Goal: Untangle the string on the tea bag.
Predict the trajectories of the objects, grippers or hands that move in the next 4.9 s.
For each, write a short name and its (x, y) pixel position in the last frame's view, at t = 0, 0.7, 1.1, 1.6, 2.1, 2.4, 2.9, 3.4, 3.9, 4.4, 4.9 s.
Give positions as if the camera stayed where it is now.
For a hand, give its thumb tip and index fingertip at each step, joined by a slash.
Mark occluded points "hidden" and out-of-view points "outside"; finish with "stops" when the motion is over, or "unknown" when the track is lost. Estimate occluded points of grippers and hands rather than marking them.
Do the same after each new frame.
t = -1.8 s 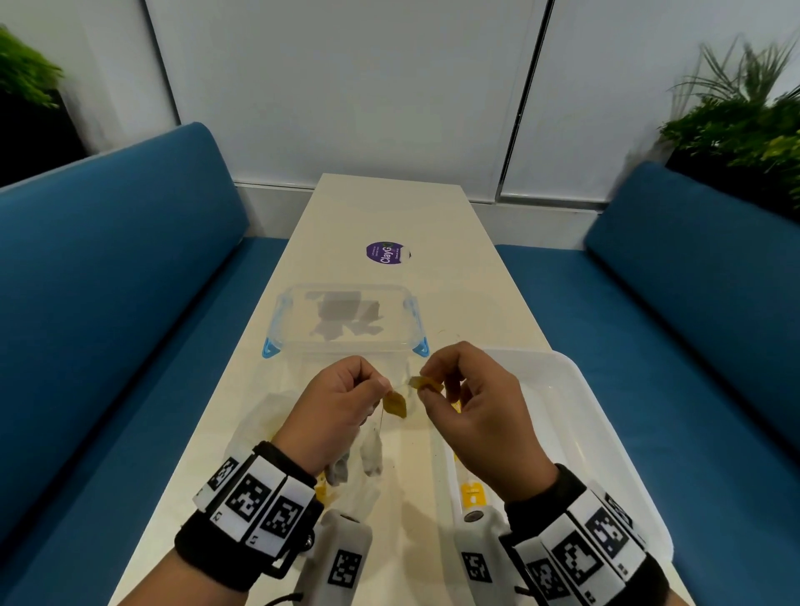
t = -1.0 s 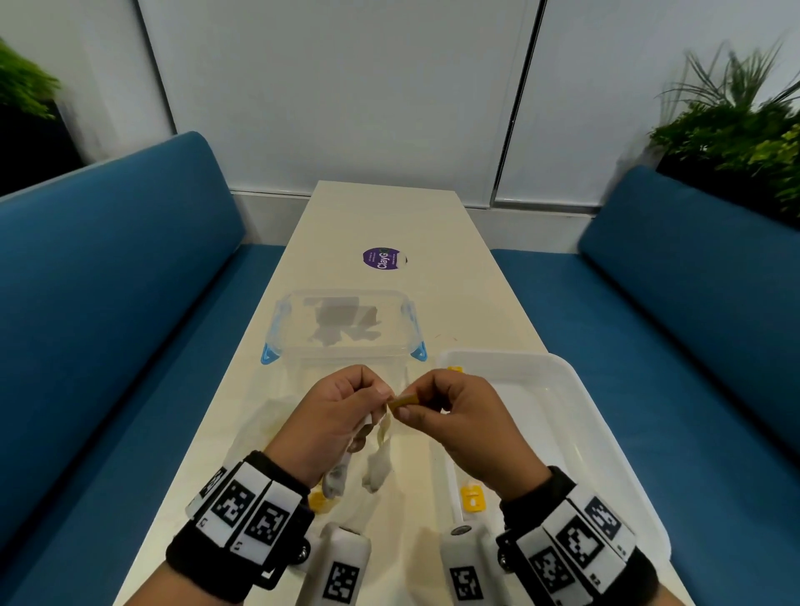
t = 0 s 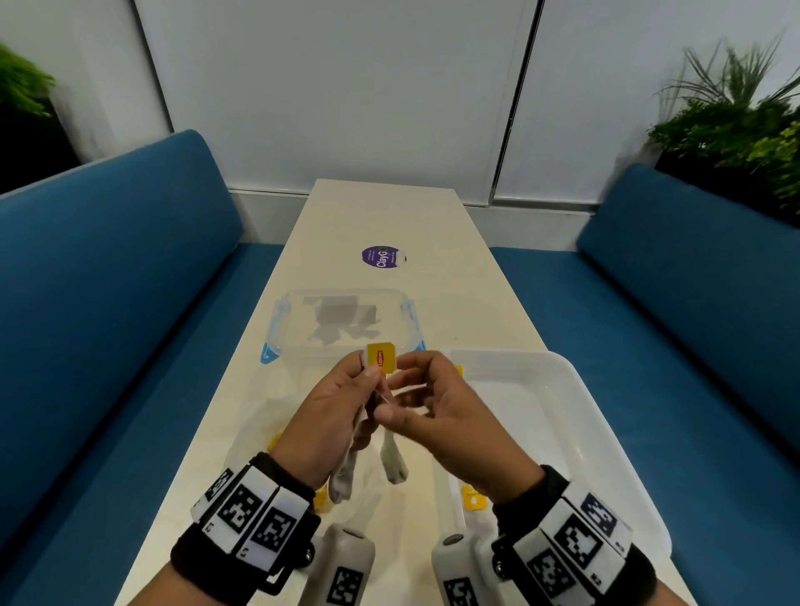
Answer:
tangled tea bags with yellow tags: (381, 435) (372, 427) (374, 425) (386, 427) (377, 429) (376, 434) (376, 431) (376, 434) (362, 437) stops
left hand: (373, 363)/(386, 386) (372, 364)/(386, 386) (380, 365)/(389, 387) (381, 365)/(391, 387) (392, 373)/(392, 396) (380, 366)/(390, 388) (395, 364)/(393, 383) (423, 402)/(411, 395) (385, 379)/(382, 370) (377, 378)/(373, 367) (384, 383)/(376, 368)
right hand: (372, 412)/(388, 365) (418, 375)/(414, 383) (424, 379)/(419, 396) (408, 424)/(396, 449) (379, 429)/(376, 399) (422, 366)/(431, 378) (434, 363)/(435, 375) (417, 355)/(410, 389) (415, 378)/(401, 368) (421, 380)/(408, 373) (416, 395)/(391, 396)

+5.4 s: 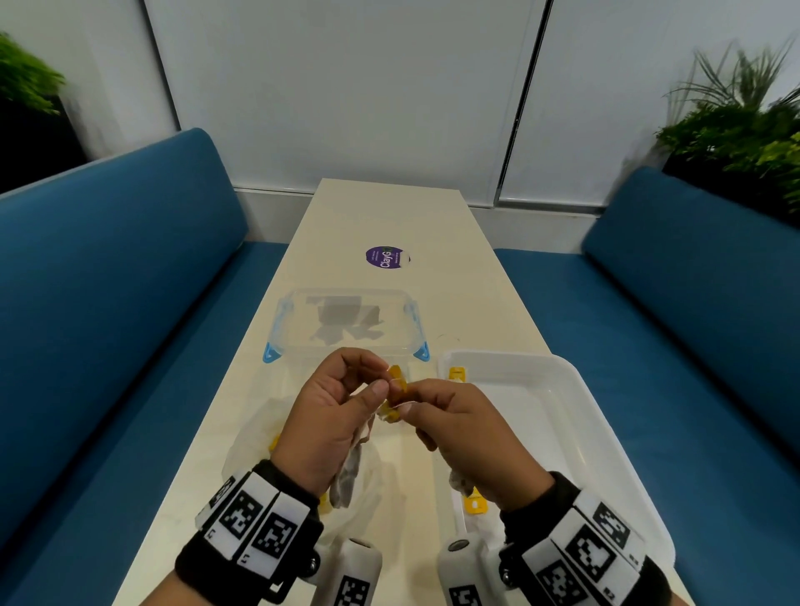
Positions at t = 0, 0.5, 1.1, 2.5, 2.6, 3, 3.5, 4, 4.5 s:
tangled tea bags with yellow tags: (364, 437) (366, 437) (362, 441) (359, 456) (360, 458) (356, 454) (352, 452) (342, 448) (341, 460)
left hand: (392, 389)/(385, 371) (375, 378)/(381, 371) (381, 382)/(390, 386) (394, 407)/(393, 408) (413, 412)/(393, 399) (377, 393)/(378, 409) (362, 378)/(385, 427) (359, 380)/(371, 413) (354, 384)/(361, 398)
right hand: (396, 399)/(382, 410) (413, 373)/(396, 381) (410, 388)/(391, 390) (396, 406)/(388, 404) (397, 408)/(390, 406) (389, 421)/(396, 390) (388, 408)/(397, 406) (358, 440)/(376, 435) (338, 435)/(352, 441)

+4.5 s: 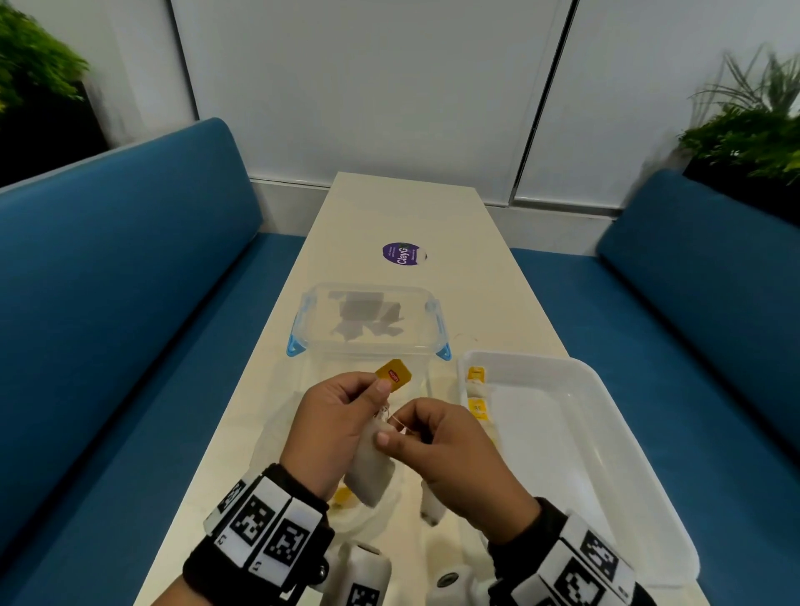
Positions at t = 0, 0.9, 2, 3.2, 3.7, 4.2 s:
tangled tea bags with yellow tags: (374, 457) (368, 458) (370, 453) (358, 456) (347, 456) (354, 449)
left hand: (386, 382)/(394, 397) (364, 409)/(368, 418) (365, 406)/(363, 415) (339, 416)/(341, 411) (336, 400)/(338, 397) (350, 411)/(346, 408)
right hand: (371, 433)/(385, 439) (367, 419)/(367, 417) (373, 402)/(371, 410) (366, 407)/(363, 414) (351, 413)/(354, 415) (361, 404)/(359, 410)

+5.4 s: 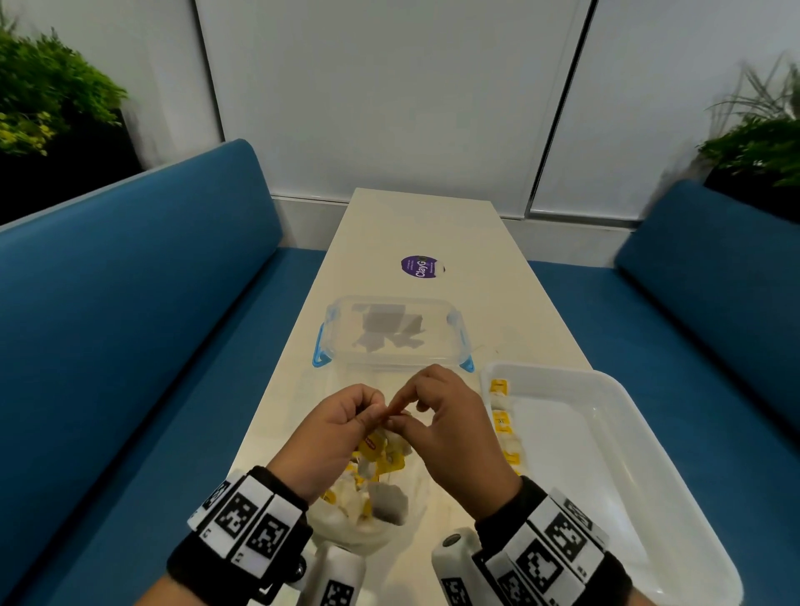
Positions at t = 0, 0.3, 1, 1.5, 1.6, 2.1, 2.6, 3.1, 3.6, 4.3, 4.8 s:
tangled tea bags with yellow tags: (386, 461) (385, 463) (385, 452) (380, 453) (378, 453) (390, 444) (388, 453) (378, 453) (384, 452) (385, 462) (387, 451)
left hand: (382, 403)/(385, 420) (390, 414)/(389, 425) (395, 410)/(391, 409) (378, 408)/(381, 415) (362, 399)/(370, 398) (405, 427)/(381, 410) (385, 431)/(387, 418) (362, 397)/(350, 387) (378, 425)/(376, 416) (390, 428)/(387, 434) (385, 411)/(378, 426)
right hand: (381, 415)/(385, 409) (386, 417)/(395, 418) (392, 407)/(394, 414) (391, 406)/(394, 414) (390, 406)/(391, 415) (390, 409)/(392, 419) (399, 414)/(401, 427) (394, 424)/(395, 433) (397, 415)/(400, 430) (393, 428)/(394, 439) (403, 416)/(405, 427)

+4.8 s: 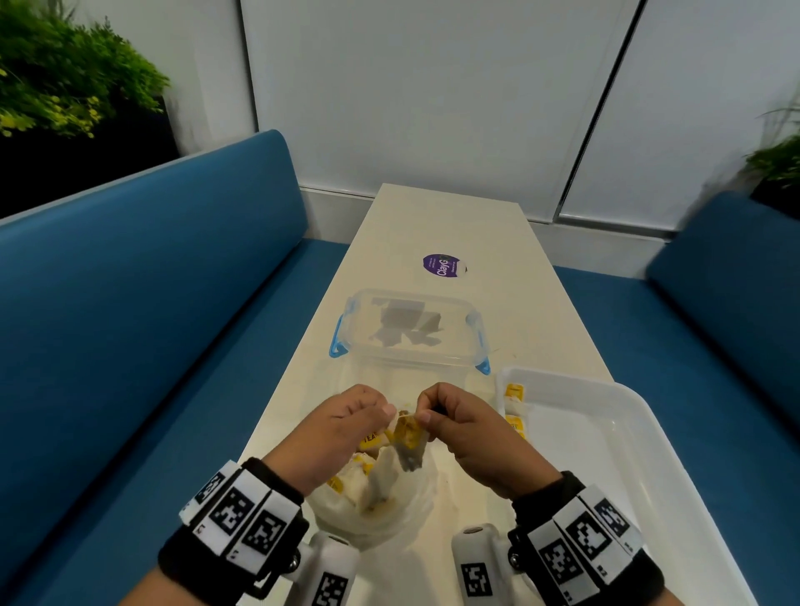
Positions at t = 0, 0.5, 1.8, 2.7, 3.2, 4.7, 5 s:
tangled tea bags with yellow tags: (398, 446) (377, 433) (368, 444) (370, 457) stops
left hand: (398, 406)/(390, 420) (359, 387)/(350, 412) (367, 390)/(356, 410) (369, 423)/(354, 411) (362, 430)/(355, 413) (389, 439)/(362, 412) (358, 443)/(354, 419)
right hand: (416, 413)/(417, 423) (408, 394)/(407, 403) (388, 410)/(393, 389) (376, 421)/(386, 400) (375, 423)/(372, 424) (371, 419)/(360, 430) (371, 419)/(364, 429)

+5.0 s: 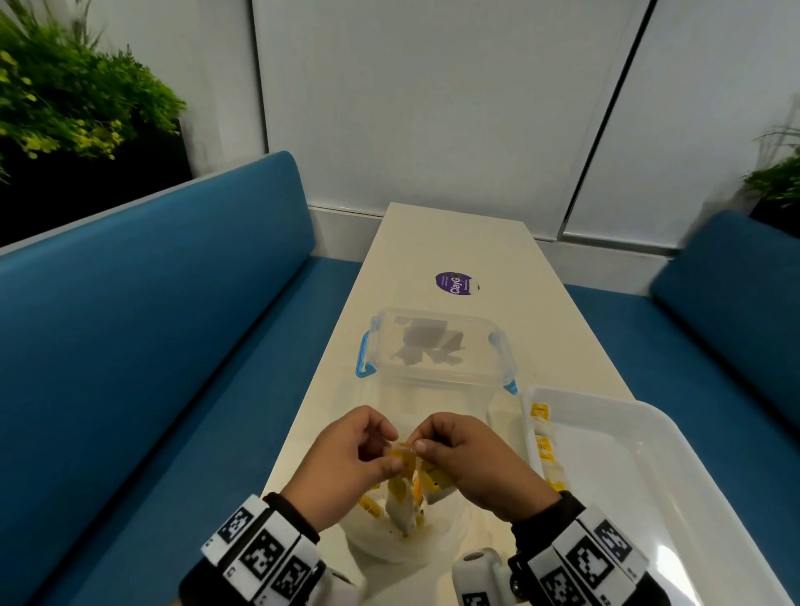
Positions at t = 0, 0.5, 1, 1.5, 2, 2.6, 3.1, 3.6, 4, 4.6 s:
left hand: (398, 466)/(394, 441) (413, 452)/(397, 427) (375, 430)/(380, 416) (385, 427)/(383, 410) (381, 425)/(379, 400) (374, 430)/(392, 426) (400, 465)/(398, 468) (395, 461)/(399, 446) (379, 430)/(385, 421) (412, 464)/(404, 460)
right hand: (411, 441)/(407, 451) (407, 442)/(407, 451) (404, 450)/(406, 459) (394, 448)/(411, 463) (403, 460)/(407, 459) (402, 459)/(400, 466) (406, 447)/(402, 455) (410, 443)/(407, 451) (396, 460)/(393, 469) (408, 452)/(403, 463)

